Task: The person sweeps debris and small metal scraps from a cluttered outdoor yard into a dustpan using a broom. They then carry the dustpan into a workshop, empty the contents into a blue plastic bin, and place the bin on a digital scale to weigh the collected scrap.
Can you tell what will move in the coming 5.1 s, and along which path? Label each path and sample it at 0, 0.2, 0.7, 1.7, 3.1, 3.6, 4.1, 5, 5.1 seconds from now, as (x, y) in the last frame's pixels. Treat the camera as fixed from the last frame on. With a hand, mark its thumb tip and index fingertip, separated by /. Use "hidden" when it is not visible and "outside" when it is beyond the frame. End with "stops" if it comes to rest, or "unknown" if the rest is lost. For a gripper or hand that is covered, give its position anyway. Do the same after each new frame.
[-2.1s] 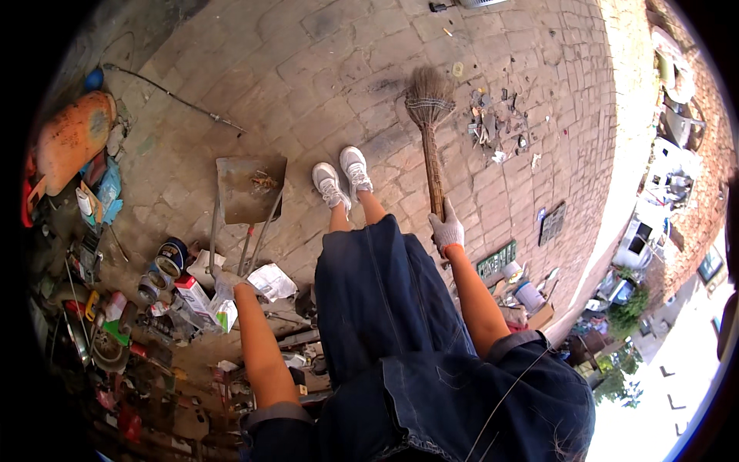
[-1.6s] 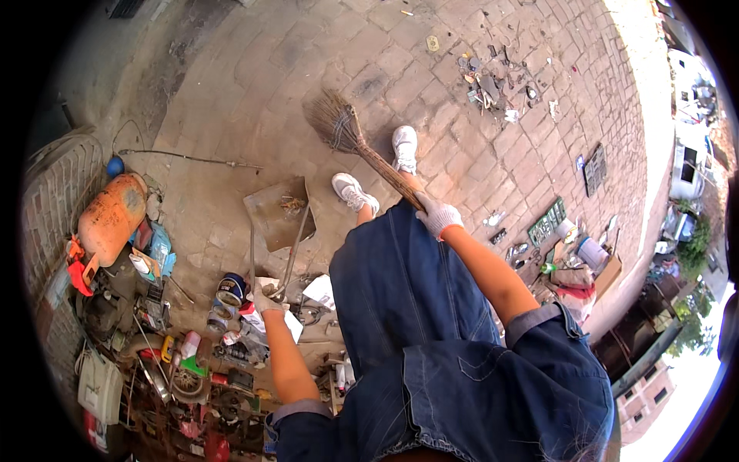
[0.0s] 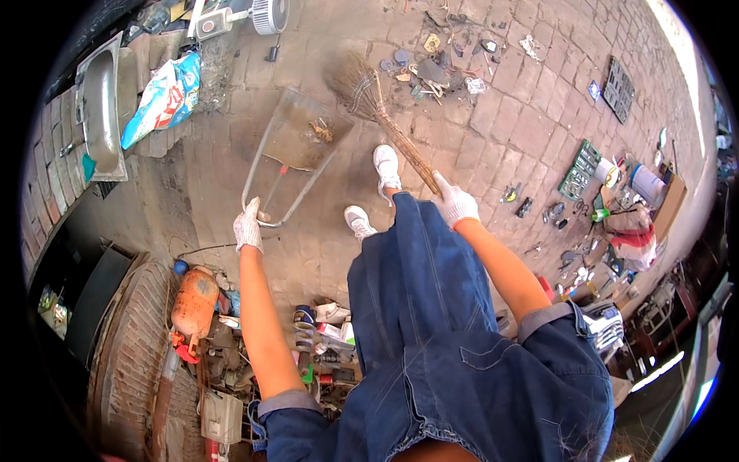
straw broom: (385, 120) (450, 102) (408, 55) (497, 103) (526, 129) (444, 121) (391, 113) (504, 79) (500, 76)
long-handled metal dustpan: (300, 141) (304, 147) (313, 116) (384, 34) (389, 44) (388, 33) (388, 33) (371, 47) (376, 44)
pile of metal scraps and wires: (433, 69) (451, 67) (454, 57) (470, 40) (461, 54) (444, 59) (427, 45) (410, 50) (410, 50)
left hand: (256, 198)/(260, 214) (254, 196)/(257, 211) (266, 157)/(269, 177) (353, 40)/(341, 62) (325, 30)/(323, 27) (364, 26)/(337, 36) (374, 19)/(346, 31) (324, 31)/(327, 22) (339, 25)/(335, 19)
right hand: (441, 194)/(444, 172) (483, 178)/(488, 157) (441, 139)/(449, 114) (499, 202)/(498, 204) (502, 210)/(505, 208) (393, 201)/(391, 203) (349, 216)/(352, 217) (495, 148)/(498, 150) (484, 145)/(486, 148)

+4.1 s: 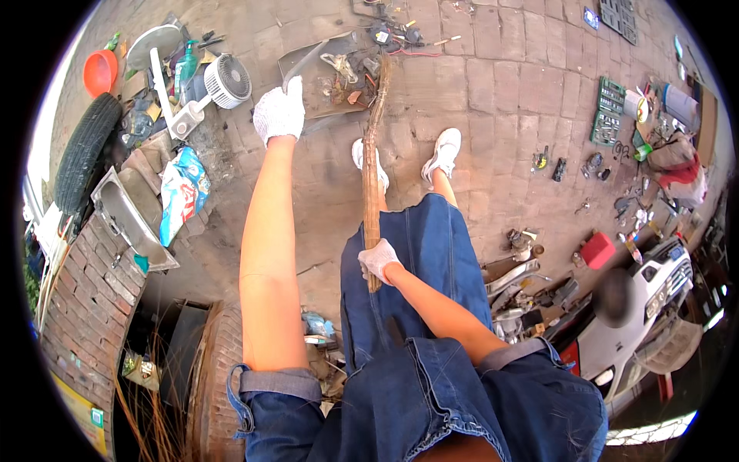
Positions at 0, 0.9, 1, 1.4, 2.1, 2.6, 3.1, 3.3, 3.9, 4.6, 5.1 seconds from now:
straw broom: (371, 144) (472, 60) (470, 55) (384, 120) (396, 101) (441, 14) (383, 89) (376, 110) (434, 66) outside outside
long-handled metal dustpan: (321, 81) (318, 95) (321, 90) (315, 90) (314, 95) (313, 91) (300, 90) (299, 92) (306, 83) (320, 81) (319, 76)
pile of metal scraps and wires: (379, 55) (357, 78) (357, 78) (330, 84) (327, 94) (331, 93) (324, 90) (323, 94) (327, 90) (333, 89) (330, 84)
left hand: (297, 79)/(283, 98) (266, 107)/(266, 94) (275, 95)/(271, 87) (271, 84)/(265, 97) (261, 99)/(260, 119) (269, 110)/(269, 114) (268, 100)/(277, 122) (270, 98)/(279, 119) (271, 103)/(280, 126) (253, 149)/(253, 144) (264, 124)/(268, 150)
right hand: (361, 257)/(365, 256) (489, 143)/(493, 143) (480, 138)/(483, 140) (422, 205)/(424, 207) (484, 214)/(490, 200) (495, 110)/(499, 104) (448, 170)/(460, 160) (460, 209)/(468, 195) (514, 218)/(521, 207) (515, 13)/(517, 16) (530, 55)/(531, 51)

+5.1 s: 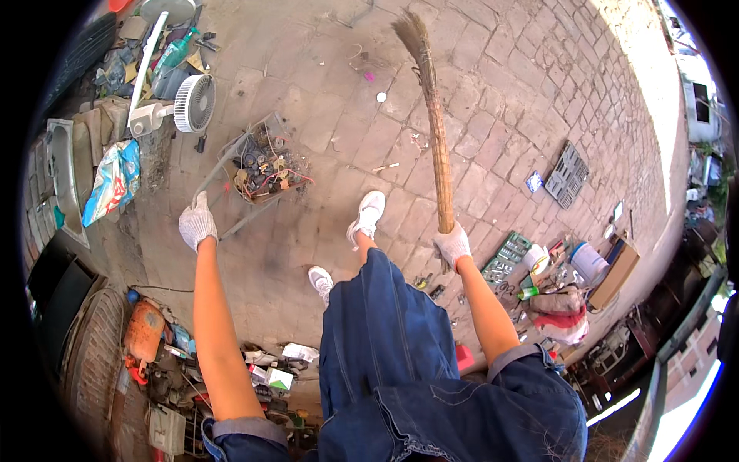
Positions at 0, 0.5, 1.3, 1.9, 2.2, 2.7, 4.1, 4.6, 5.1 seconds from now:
straw broom: (435, 115) (419, 58) (430, 135) (391, 187) (455, 159) (392, 175) (423, 200) (384, 194) (449, 138)
pile of metal scraps and wires: (270, 169) (264, 165) (256, 177) (255, 171) (258, 166) (264, 167) (269, 171) (267, 171) (262, 169)
small pink scrap: (369, 77) (321, 115) stops
right hand: (438, 230)/(442, 226) (431, 126)/(433, 126) (445, 248)/(450, 244) (406, 302)/(408, 298) (440, 264)/(444, 262) (380, 269)/(383, 272) (382, 300)/(388, 295) (369, 281)/(370, 283) (427, 220)/(428, 223)

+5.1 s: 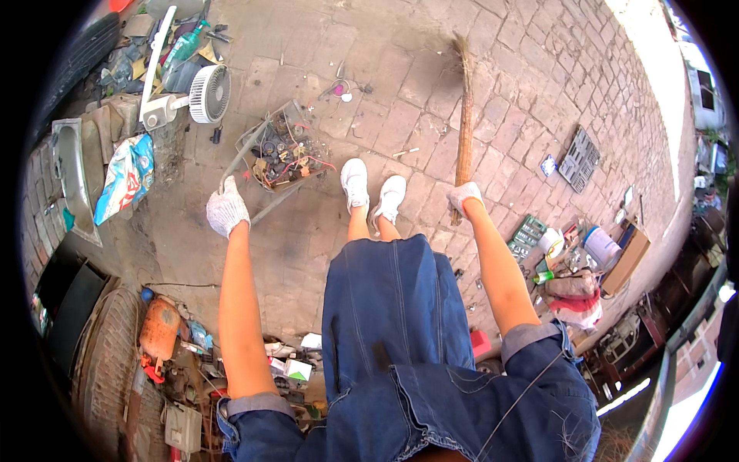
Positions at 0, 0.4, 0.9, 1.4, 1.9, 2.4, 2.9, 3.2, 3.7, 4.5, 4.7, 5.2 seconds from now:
straw broom: (466, 121) (420, 145) outside (388, 42) (327, 37) (394, 116) (411, 122) (428, 116) (391, 156) (379, 89) (359, 84) (373, 119)
long-handled metal dustpan: (281, 152) (266, 159) (256, 157) (245, 163) (250, 157) (255, 160) (260, 162) stops
pile of metal scraps and wires: (286, 157) (272, 162) (264, 159) (251, 165) (257, 160) (262, 164) (269, 166) stops
small white cap: (346, 97) (346, 97) (346, 97) (346, 97) (346, 97) (365, 131) (374, 149) (381, 150) stops
right hand: (449, 201)/(451, 204) (439, 258)/(447, 250) (392, 44)/(397, 46) (443, 114)/(451, 104) (380, 105)/(389, 89) (468, 191)/(475, 179) (466, 235)/(475, 220) (466, 211)/(475, 199) (451, 256)/(458, 240) (496, 140)/(477, 113) (474, 139)/(456, 109) (461, 183)/(454, 153)

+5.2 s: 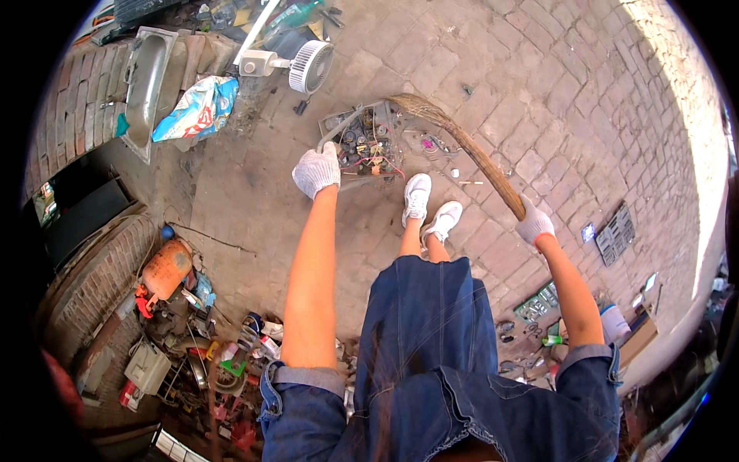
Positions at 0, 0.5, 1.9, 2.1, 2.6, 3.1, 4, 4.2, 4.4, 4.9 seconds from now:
straw broom: (464, 141) (387, 19) (477, 171) (498, 181) (437, 203) (375, 211) (405, 187) (375, 208) (402, 219) (424, 264)
long-handled metal dustpan: (359, 144) (348, 143) (348, 143) (352, 145) (359, 147) (352, 154) (344, 142) (338, 142) (335, 141) (340, 146)
pile of metal scraps and wires: (366, 150) (354, 147) (356, 148) (360, 150) (365, 152) (358, 163) (346, 149) (340, 150) stops
small white cap: (455, 173) (455, 173) (455, 173) (455, 173) (433, 175) (402, 178) (408, 178) stops
small pink scrap: (427, 143) (427, 143) (427, 143) (427, 143) (427, 143) (384, 160) (374, 171) stops
left hand: (331, 143)/(318, 159) (328, 143)/(320, 159) (327, 141)/(321, 157) (324, 140)/(317, 156) (325, 141)/(316, 158) (319, 126)/(312, 136) (306, 117)/(294, 126) (305, 115)/(290, 123) (298, 116)/(289, 118) (308, 131)/(303, 125)
right hand: (523, 221)/(523, 194) (429, 75)/(435, 53) (517, 276)/(528, 249) (507, 295)/(517, 277) (409, 278)/(418, 274) (374, 325)/(386, 316) (395, 263)/(410, 254) (364, 302)/(374, 293) (367, 318)/(377, 311) (370, 306)/(373, 308)

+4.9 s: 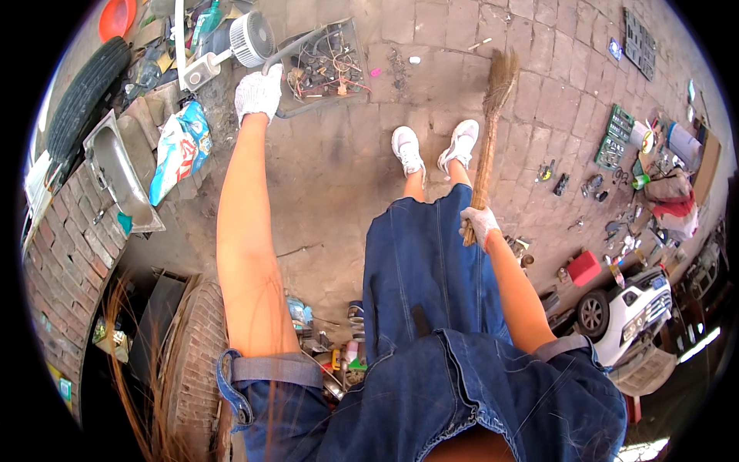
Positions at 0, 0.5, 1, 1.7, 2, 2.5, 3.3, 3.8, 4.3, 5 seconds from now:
straw broom: (488, 136) (357, 133) (370, 135) (496, 146) (457, 188) (358, 168) (353, 157) (400, 191) (373, 155) (362, 134)
long-handled metal dustpan: (322, 67) (320, 68) (320, 65) (313, 65) (307, 65) (319, 68) (319, 67) (315, 73) stops
pile of metal scraps and wires: (327, 73) (325, 74) (324, 73) (319, 73) (314, 74) (323, 76) (321, 76) (317, 81) stops
left hand: (279, 73)/(272, 74) (280, 58)/(266, 74) (274, 65)/(261, 79) (284, 63)/(273, 81) (289, 61)/(277, 75) (283, 61)/(276, 64) (273, 66)/(276, 56) (273, 69)/(271, 63) (272, 73)/(267, 78) (275, 68)/(268, 83)
right hand: (460, 215)/(464, 215) (347, 224)/(352, 225) (383, 257)/(392, 249) (461, 234)/(468, 232) (417, 229)/(421, 233) (299, 240)/(305, 241) (327, 258)/(337, 255) (347, 259)/(349, 259) (331, 259)/(342, 253) (350, 248)/(359, 241)

